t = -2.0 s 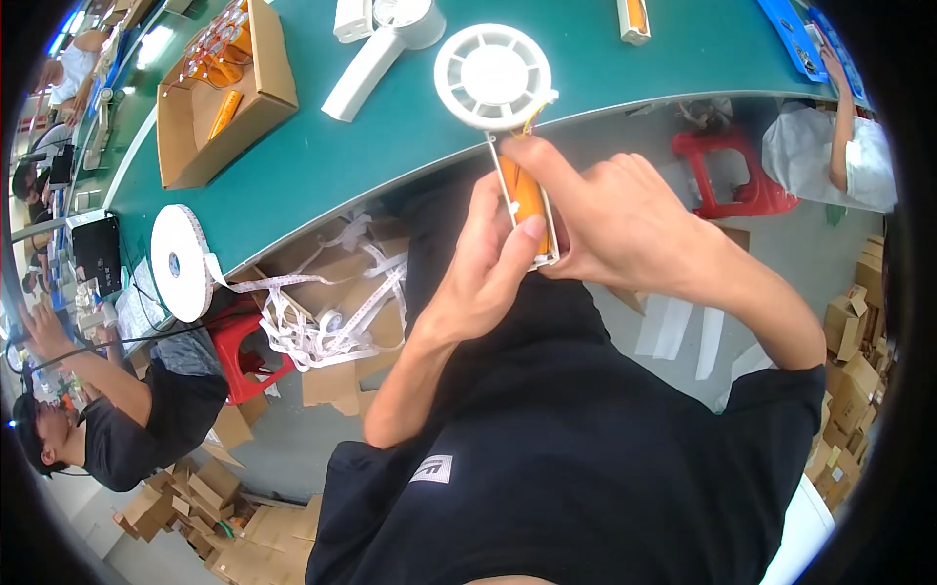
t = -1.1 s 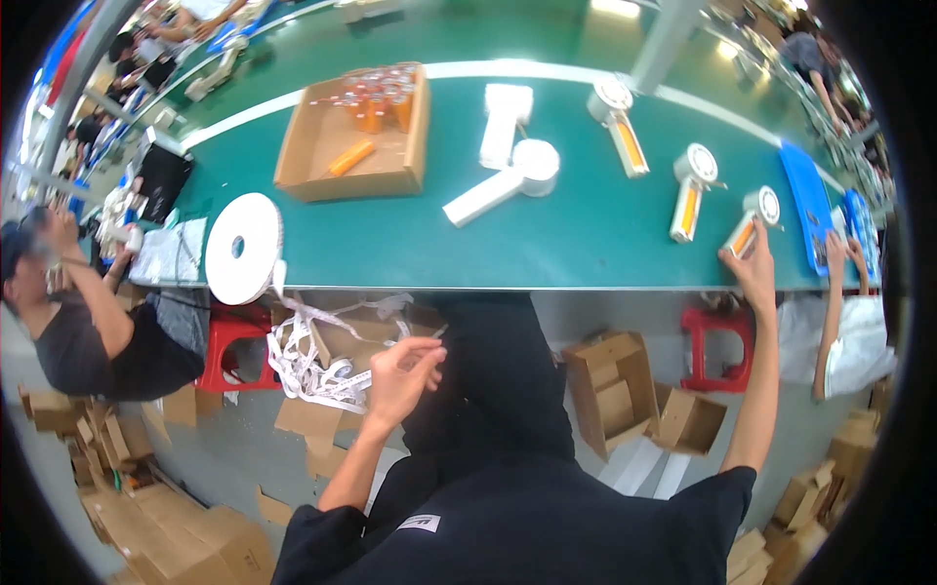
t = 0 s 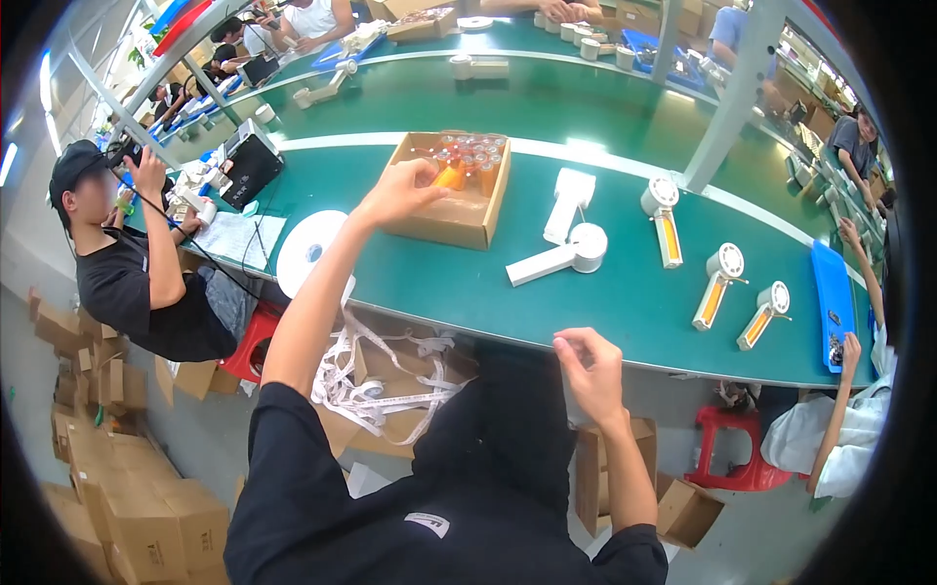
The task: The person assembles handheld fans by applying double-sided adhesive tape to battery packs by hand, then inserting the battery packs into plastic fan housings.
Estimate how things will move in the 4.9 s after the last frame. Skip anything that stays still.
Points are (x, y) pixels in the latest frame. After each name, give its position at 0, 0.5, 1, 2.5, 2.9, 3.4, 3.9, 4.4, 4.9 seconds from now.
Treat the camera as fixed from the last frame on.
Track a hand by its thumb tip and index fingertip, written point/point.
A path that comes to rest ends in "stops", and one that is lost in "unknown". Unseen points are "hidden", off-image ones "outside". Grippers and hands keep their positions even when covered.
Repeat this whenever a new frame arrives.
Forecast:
orange battery pack with red lead: (444, 178) (505, 346) (521, 347) (482, 423) (552, 397) (557, 390) (550, 388) (561, 386) (569, 368)
large white roll of double-sided tape: (312, 253) (312, 253) (312, 253) (388, 256) (429, 294) (459, 311) (468, 320) (475, 319) (468, 325)
left hand: (445, 199)/(433, 188) (497, 361)/(513, 300) (381, 313)/(377, 233) (380, 319)/(406, 296) (410, 359)/(419, 325) (437, 370)/(444, 339) (451, 377)/(464, 346) (450, 381)/(463, 357) (482, 400)/(461, 357)
right hand: (558, 342)/(560, 336) (510, 369)/(521, 327) (518, 374)/(518, 347) (470, 443)/(479, 411) (532, 417)/(551, 365) (536, 403)/(549, 380) (532, 400)/(543, 381) (547, 392)/(562, 385) (551, 373)/(559, 356)

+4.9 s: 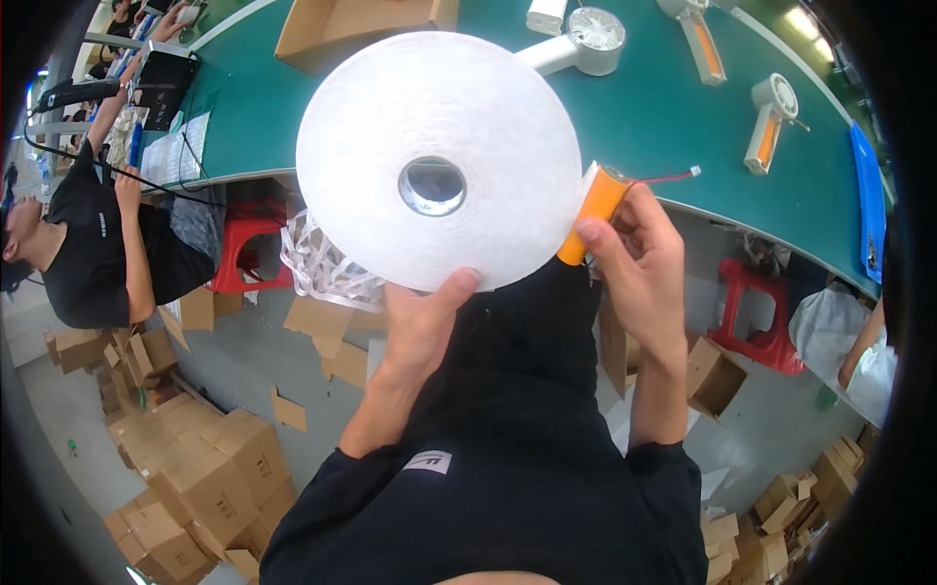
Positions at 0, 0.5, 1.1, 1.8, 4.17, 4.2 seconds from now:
orange battery pack with red lead: (593, 215) (619, 225) (621, 263) (619, 361) (688, 228) (683, 225)
large white roll of double-sided tape: (438, 165) (412, 178) (437, 162) (480, 212) (316, 133) (316, 133)
white plastic fan housing: (571, 48) (571, 48) (571, 48) (571, 48) (551, 104) (551, 106)
left hand: (473, 272)/(438, 211) (492, 274)/(479, 218) (481, 266)/(492, 219) (530, 329)/(542, 257) (565, 125)/(570, 111) (569, 126)/(572, 114)
right hand: (569, 226)/(577, 198) (606, 236)/(635, 204) (596, 281)/(572, 245) (556, 365)/(618, 296) (705, 226)/(723, 182) (695, 220)/(716, 174)

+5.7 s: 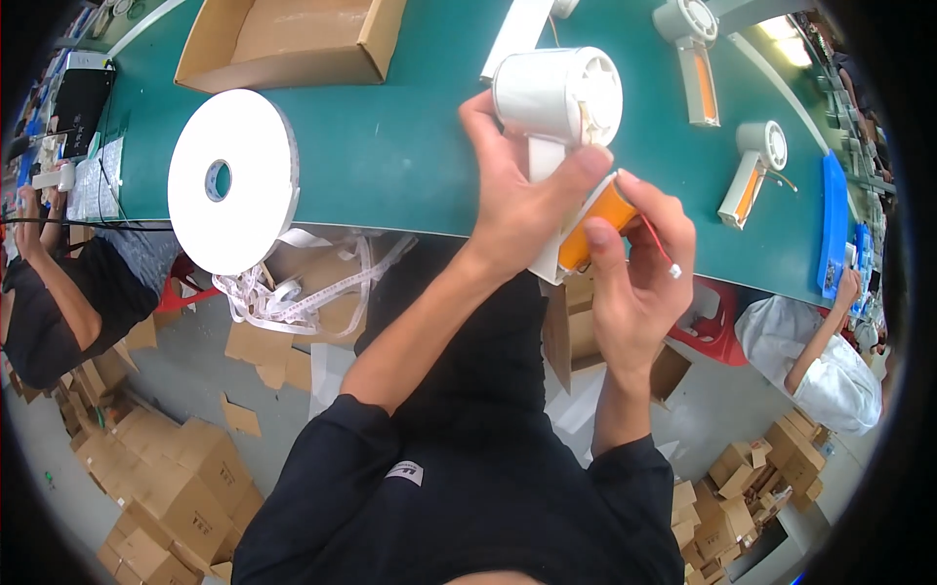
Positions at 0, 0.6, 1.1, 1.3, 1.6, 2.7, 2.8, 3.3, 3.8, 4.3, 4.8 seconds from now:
orange battery pack with red lead: (597, 227) (570, 232) (553, 233) (554, 237) (547, 234) (679, 221) (677, 218) (688, 229) stops
white plastic fan housing: (553, 146) (550, 152) (547, 161) (552, 163) (549, 166) (680, 176) (677, 174) (687, 180) stops
left hand: (601, 151)/(521, 92) (599, 161)/(530, 109) (565, 139)/(539, 110) (584, 148)/(538, 112) (558, 132)/(547, 112) (349, 14)/outside outside outside outside outside outside
right hand: (580, 222)/(626, 183) (559, 226)/(580, 173) (558, 257)/(557, 186) (559, 261)/(561, 188) (554, 294)/(555, 180) (654, 265)/(692, 173) (652, 275)/(691, 188) (534, 211)/(568, 225) (528, 228)/(578, 250) (528, 219)/(576, 241) (524, 206)/(565, 223)

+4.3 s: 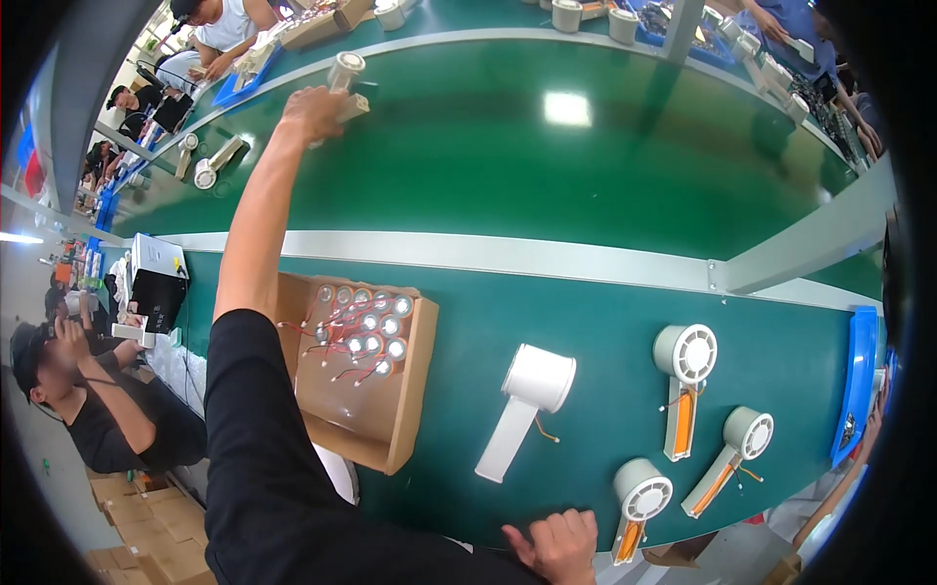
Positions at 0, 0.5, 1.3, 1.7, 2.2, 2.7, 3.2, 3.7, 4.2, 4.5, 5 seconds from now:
large white roll of double-sided tape: (337, 475) (337, 475) (337, 475) (337, 475) (337, 475) (337, 475) (337, 475) (337, 475) (304, 466) (320, 511) (306, 548)
white plastic fan housing: (334, 116) (476, 270) (512, 479) (473, 500) (467, 528) (457, 517) stops
white plastic fan housing: (341, 76) (532, 145) (524, 406) stops
white plastic fan housing: (527, 404) (527, 404) (602, 416) stops
orange battery pack with red lead: hidden hidden hidden hidden hidden (350, 272) (312, 314) (431, 565) (447, 565) (436, 582) outside
left hand: (331, 130)/(338, 102) (453, 242)/(474, 225) (516, 453)/(580, 458) (456, 474)/(494, 473) (455, 517)/(485, 514) (366, 281)/(359, 263) (316, 329)/(301, 315) (433, 571)/(415, 577) (307, 485)/(319, 469) (338, 534)/(337, 501) (332, 555)/(347, 536)
right hand: (511, 526)/(542, 542) (514, 512)/(541, 524) (526, 502)/(545, 509) unknown

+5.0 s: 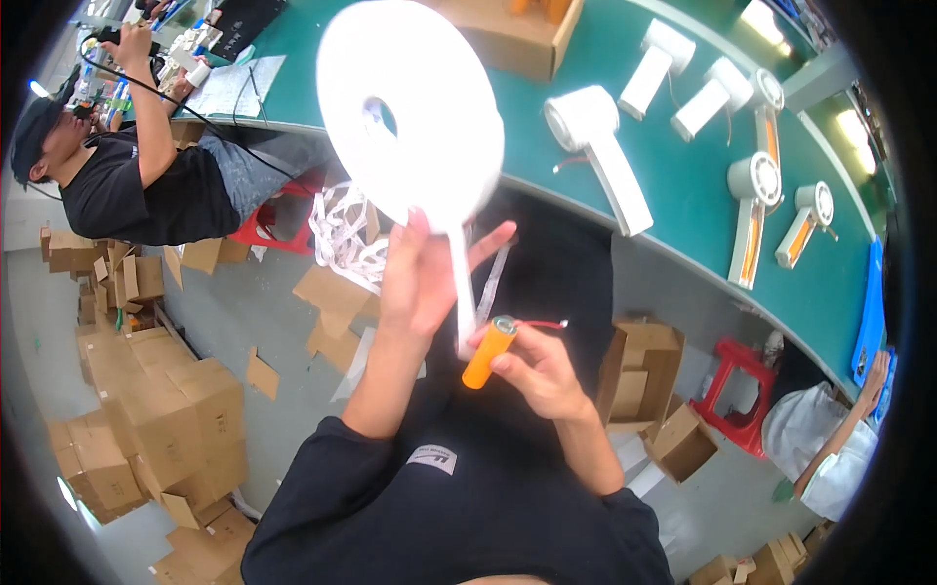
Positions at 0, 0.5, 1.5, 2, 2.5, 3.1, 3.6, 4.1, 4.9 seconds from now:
large white roll of double-sided tape: (407, 117) (361, 132) (518, 166) (525, 172) (521, 179) (532, 193) (527, 193) (501, 183) (544, 201)
orange battery pack with red lead: (489, 352) (652, 385) (633, 294) (630, 287) (628, 278) (624, 289) (641, 284) (637, 313) (620, 366)
left hand: (400, 210)/(435, 177) (338, 222)/(371, 184) (490, 282)/(486, 221) (501, 289)/(487, 223) (523, 300)/(506, 237) (529, 309)/(515, 247) (547, 311)/(529, 251) (552, 303)/(555, 248) (555, 311)/(570, 275)
right hand: (492, 365)/(469, 339) (676, 405)/(637, 392) (610, 317)/(644, 269) (610, 310)/(640, 265) (615, 285)/(638, 251) (604, 299)/(613, 276) (622, 285)/(634, 267) (628, 332)/(650, 297) (583, 341)/(615, 328)

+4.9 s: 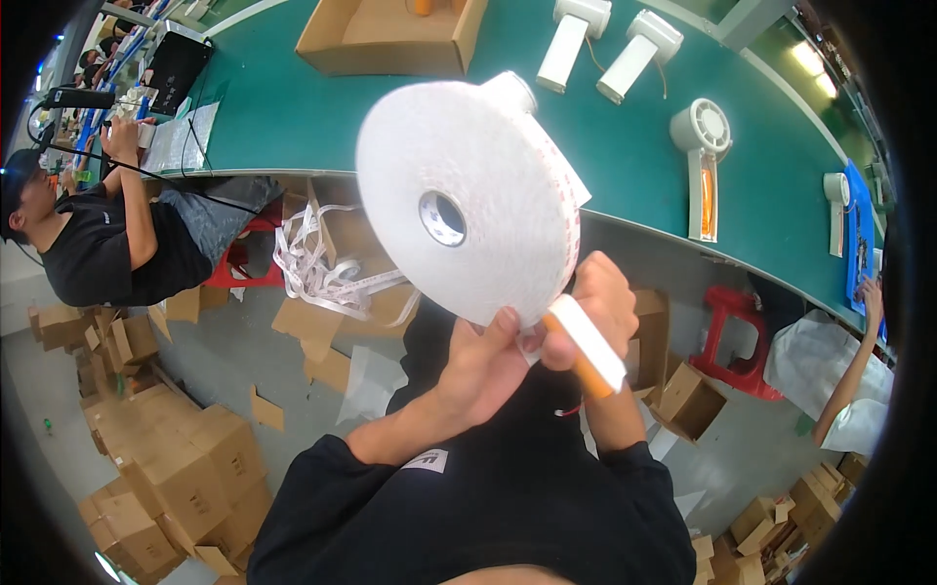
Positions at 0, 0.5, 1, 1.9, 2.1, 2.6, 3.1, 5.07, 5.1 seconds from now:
large white roll of double-sided tape: (466, 205) (443, 245) (318, 138) (326, 136) stops
white plastic fan housing: (530, 120) (530, 120) (530, 120) (527, 129) (530, 129) (508, 145) (522, 121) (545, 143) (545, 143)
orange battery pack with red lead: (581, 351) (559, 418) (752, 229) (662, 292) (638, 299) (662, 295) (630, 163) (618, 175) (616, 174)
left hand: (504, 309)/(519, 267) (465, 361)/(532, 336) (320, 174)/(336, 163) (506, 152)/(497, 76) (513, 140)/(491, 81) (522, 129)/(519, 76) (546, 102)/(514, 61) (536, 88)/(532, 76) (537, 88)/(533, 76)
right hand: (534, 335)/(572, 313) (546, 339)/(580, 347) (803, 232)/(723, 227) (634, 295)/(672, 262) (613, 297)/(664, 277) (651, 298)/(685, 263) (616, 175)/(660, 115) (621, 178)/(639, 132) (617, 177)/(634, 133)

